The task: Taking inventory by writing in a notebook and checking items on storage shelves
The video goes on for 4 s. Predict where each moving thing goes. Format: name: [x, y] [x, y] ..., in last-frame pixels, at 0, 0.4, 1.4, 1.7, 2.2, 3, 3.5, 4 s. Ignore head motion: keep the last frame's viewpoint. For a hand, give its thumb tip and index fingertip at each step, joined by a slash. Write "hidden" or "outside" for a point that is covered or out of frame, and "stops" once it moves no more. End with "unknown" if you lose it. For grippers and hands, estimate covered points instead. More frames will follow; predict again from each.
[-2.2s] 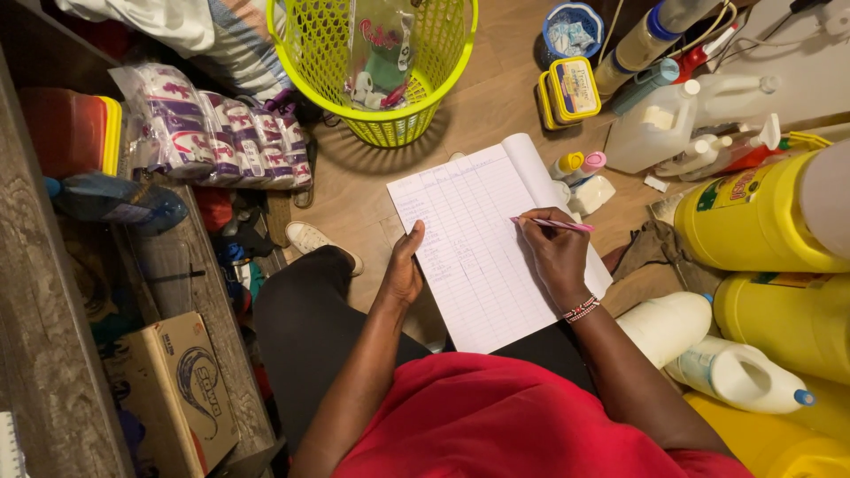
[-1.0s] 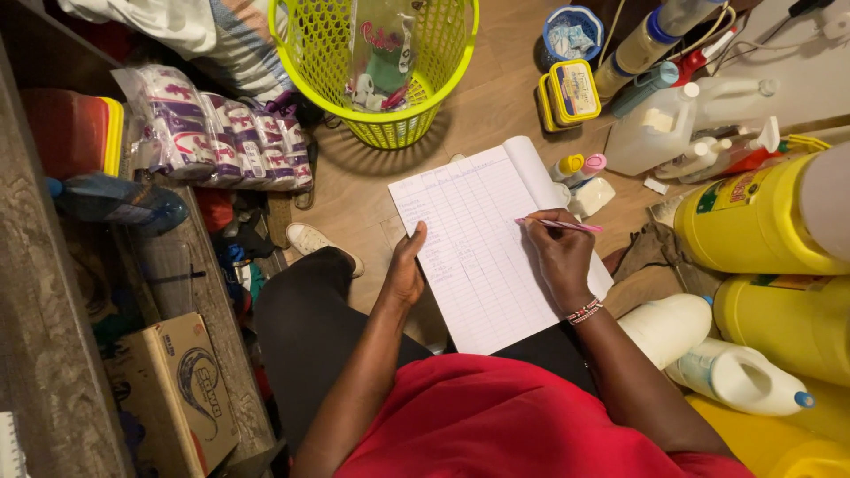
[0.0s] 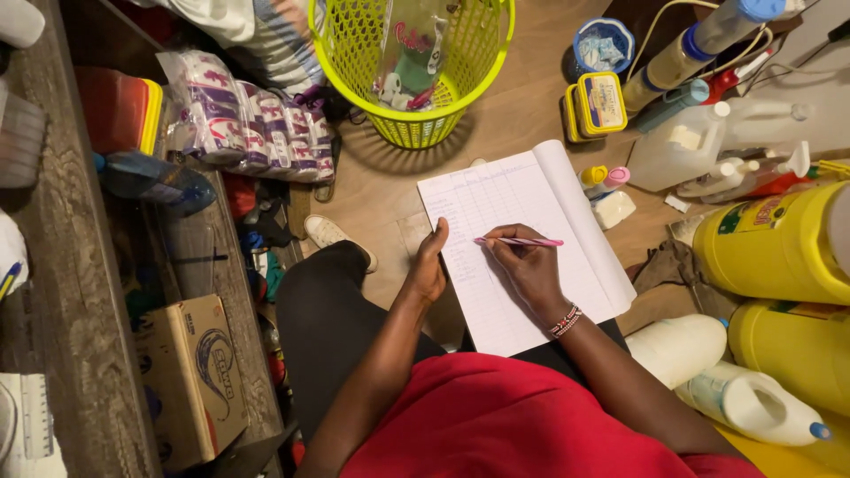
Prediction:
left hand: [446, 213]/[462, 208] [441, 211]/[461, 208] [449, 227]/[463, 225] stops
right hand: [486, 240]/[488, 235] [502, 232]/[502, 231] [498, 237]/[498, 233] [491, 239]/[494, 234] stops

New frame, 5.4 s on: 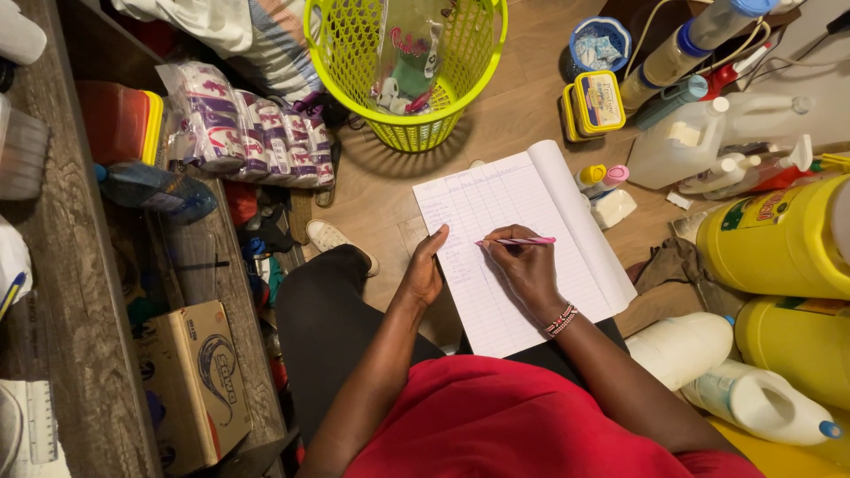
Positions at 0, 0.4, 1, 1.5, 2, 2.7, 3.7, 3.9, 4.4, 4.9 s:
pink pen: [517, 242] [544, 231] [547, 234] [523, 239] [525, 240] [524, 239] [590, 218] [584, 221] [574, 224] [571, 223]
left hand: [446, 221]/[457, 221] [451, 223]/[460, 218] [466, 238]/[460, 221] stops
right hand: [486, 244]/[488, 240] [509, 225]/[511, 223] [513, 232]/[512, 225] [490, 238]/[492, 233] [491, 240]/[493, 237] [490, 237]/[493, 233] [561, 211]/[562, 206] [555, 214]/[555, 208] [544, 221]/[544, 216] [541, 220]/[543, 217]

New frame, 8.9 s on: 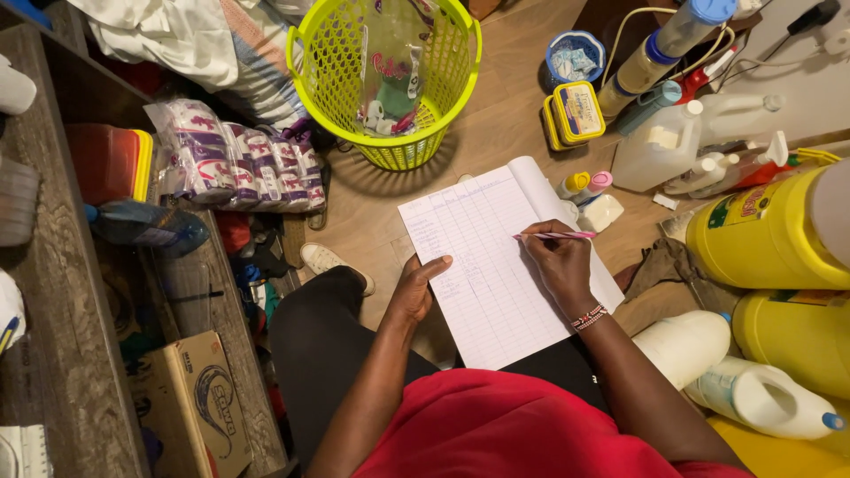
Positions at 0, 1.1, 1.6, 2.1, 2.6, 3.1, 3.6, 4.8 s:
left hand: [454, 257]/[448, 235] [454, 257]/[447, 236] [454, 257]/[447, 237] [455, 258]/[449, 238] [454, 257]/[447, 237] [454, 258]/[448, 238] [455, 258]/[448, 237] [448, 276]/[451, 246]

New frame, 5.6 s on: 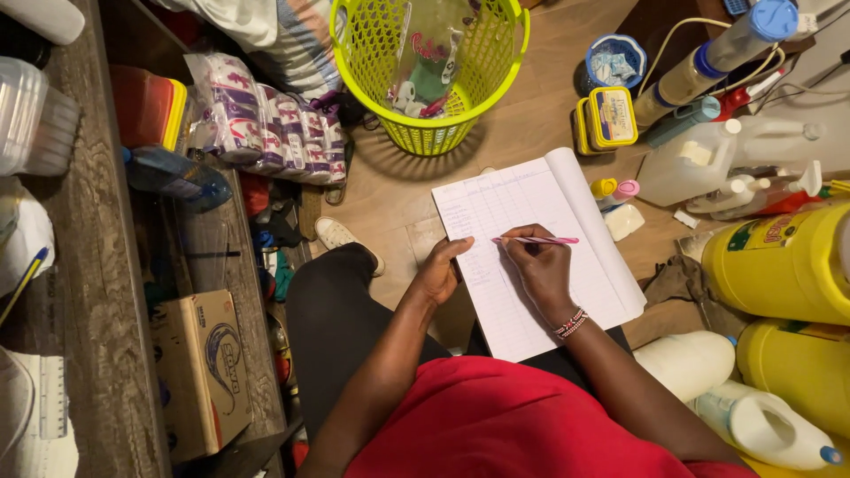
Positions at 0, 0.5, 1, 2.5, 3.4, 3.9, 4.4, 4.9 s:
pink pen: [537, 240] [533, 241] [531, 242] [535, 242] [535, 243] [536, 242] [592, 225] [580, 224]
left hand: [474, 238]/[478, 228] [462, 224]/[478, 228] [462, 225]/[478, 231] [455, 220]/[477, 223] [441, 214]/[475, 216] [445, 214]/[474, 216] [478, 236]/[480, 227] [458, 217]/[476, 219]
right hand: [504, 235]/[506, 232] [500, 239]/[502, 234] [500, 237]/[502, 235] [506, 237]/[508, 234] [505, 242]/[506, 237] [507, 239]/[507, 235] [555, 217]/[557, 213] [544, 218]/[546, 213]

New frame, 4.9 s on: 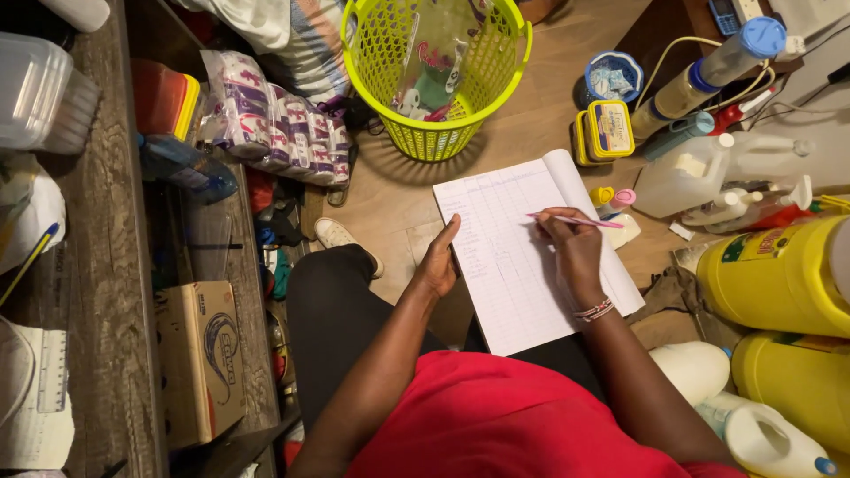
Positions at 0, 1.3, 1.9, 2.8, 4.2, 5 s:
pink pen: [576, 220] [524, 233] [524, 233] [529, 231] [586, 214] [579, 214]
left hand: [458, 213]/[475, 217] [456, 213]/[473, 218] [456, 213]/[471, 216] [454, 212]/[471, 217] [485, 238]/[478, 220] [481, 238]/[476, 223]
right hand: [541, 214]/[543, 209] [494, 231]/[496, 228] [494, 231]/[497, 229] [499, 231]/[500, 228] [557, 207]/[557, 203] [549, 211]/[549, 207]

